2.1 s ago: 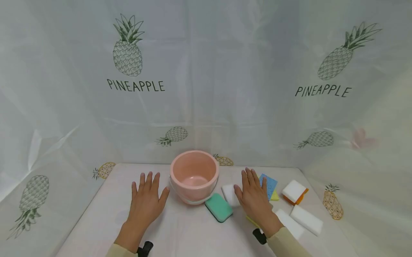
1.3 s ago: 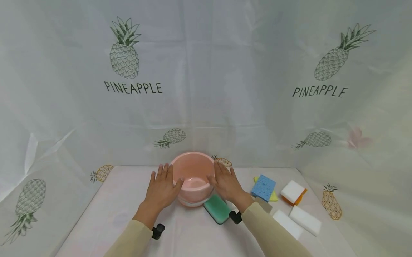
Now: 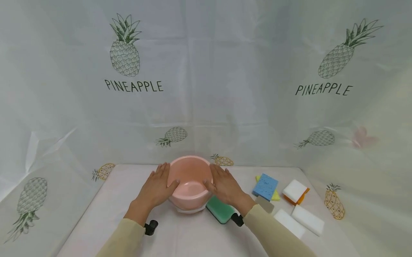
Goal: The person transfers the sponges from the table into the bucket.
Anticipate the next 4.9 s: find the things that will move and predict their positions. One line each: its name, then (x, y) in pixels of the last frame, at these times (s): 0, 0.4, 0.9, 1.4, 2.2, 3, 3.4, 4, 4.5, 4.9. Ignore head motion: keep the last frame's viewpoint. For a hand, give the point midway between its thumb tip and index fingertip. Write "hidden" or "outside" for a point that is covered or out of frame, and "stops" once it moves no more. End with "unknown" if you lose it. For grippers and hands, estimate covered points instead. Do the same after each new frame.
pink plastic bucket: (190, 183) (190, 184) (192, 194) (192, 196) (191, 206) (193, 214) stops
green sponge: (220, 210) (220, 210) (220, 210) (220, 210) (220, 210) (220, 210) (220, 210) (220, 210) (220, 210) (225, 220)
left hand: (173, 174) (173, 176) (174, 186) (175, 188) (176, 195) (173, 202) stops
right hand: (208, 174) (208, 174) (211, 183) (212, 186) (211, 190) (213, 197) (213, 199) (235, 193) (236, 214) (233, 219)

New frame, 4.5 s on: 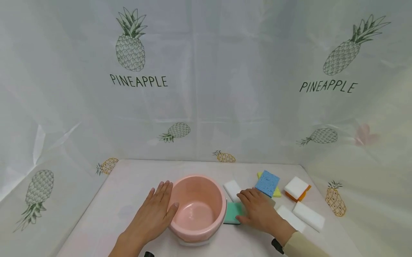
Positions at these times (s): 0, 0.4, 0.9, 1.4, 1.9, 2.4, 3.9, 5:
green sponge: (234, 213) (233, 212) (234, 213) (236, 202) (242, 179) (222, 170) (190, 199) (194, 215)
right hand: (238, 209) (235, 214) (236, 217) (245, 208) (254, 184) (233, 174) (196, 201) (196, 200)

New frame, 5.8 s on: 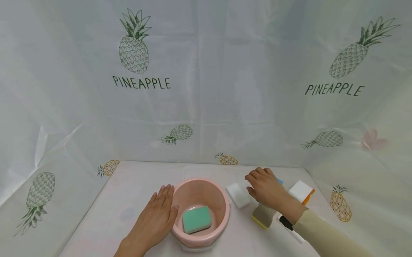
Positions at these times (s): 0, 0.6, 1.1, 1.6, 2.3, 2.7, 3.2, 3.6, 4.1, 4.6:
brown and yellow scouring sponge: (263, 216) (263, 216) (263, 216) (265, 215) (258, 202) (256, 193) (249, 184) (234, 175) (211, 181) (197, 197)
right hand: (250, 187) (274, 198) (273, 204) (271, 208) (270, 203) (268, 196) (261, 188) (247, 180) (222, 186) (206, 201)

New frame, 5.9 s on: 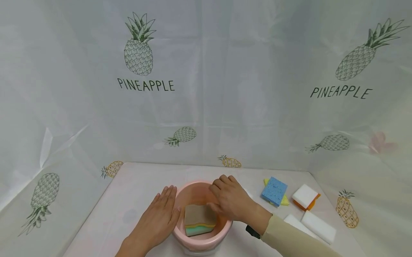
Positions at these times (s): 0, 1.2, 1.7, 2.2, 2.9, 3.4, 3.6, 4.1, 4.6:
orange sponge: (312, 203) (312, 203) (312, 203) hidden hidden (312, 188) (313, 189) (316, 190) (315, 187)
white foam sponge: (305, 196) (305, 196) (305, 196) (305, 196) (306, 193) (295, 188) (295, 189) (302, 191) (292, 188)
right hand: (210, 200) (301, 193) (314, 204) (309, 203) (310, 204) (305, 200) (305, 200) (317, 205) (316, 202)

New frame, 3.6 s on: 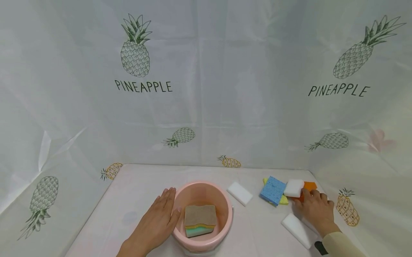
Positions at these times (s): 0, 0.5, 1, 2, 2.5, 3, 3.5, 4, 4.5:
orange sponge: (309, 188) (312, 189) (310, 188) (311, 188) (297, 177) (260, 174) (223, 180) (200, 199) (197, 203)
right hand: (305, 199) (317, 204) (316, 201) (319, 200) (309, 188) (272, 180) (233, 185) (207, 201) (205, 206)

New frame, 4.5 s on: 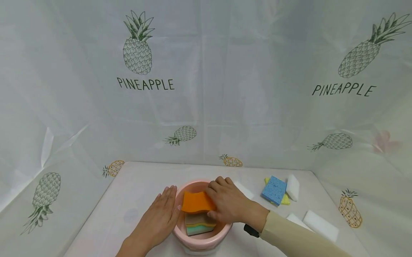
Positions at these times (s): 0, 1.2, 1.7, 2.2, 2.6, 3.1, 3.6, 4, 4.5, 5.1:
white foam sponge: (244, 190) (244, 190) (244, 190) (244, 190) (244, 190) (244, 190) (240, 192) (241, 186) (225, 172) (202, 195)
right hand: (206, 205) (208, 211) (210, 202) (245, 178) (254, 187) (250, 196) (251, 202) (252, 194) (236, 180) (212, 199)

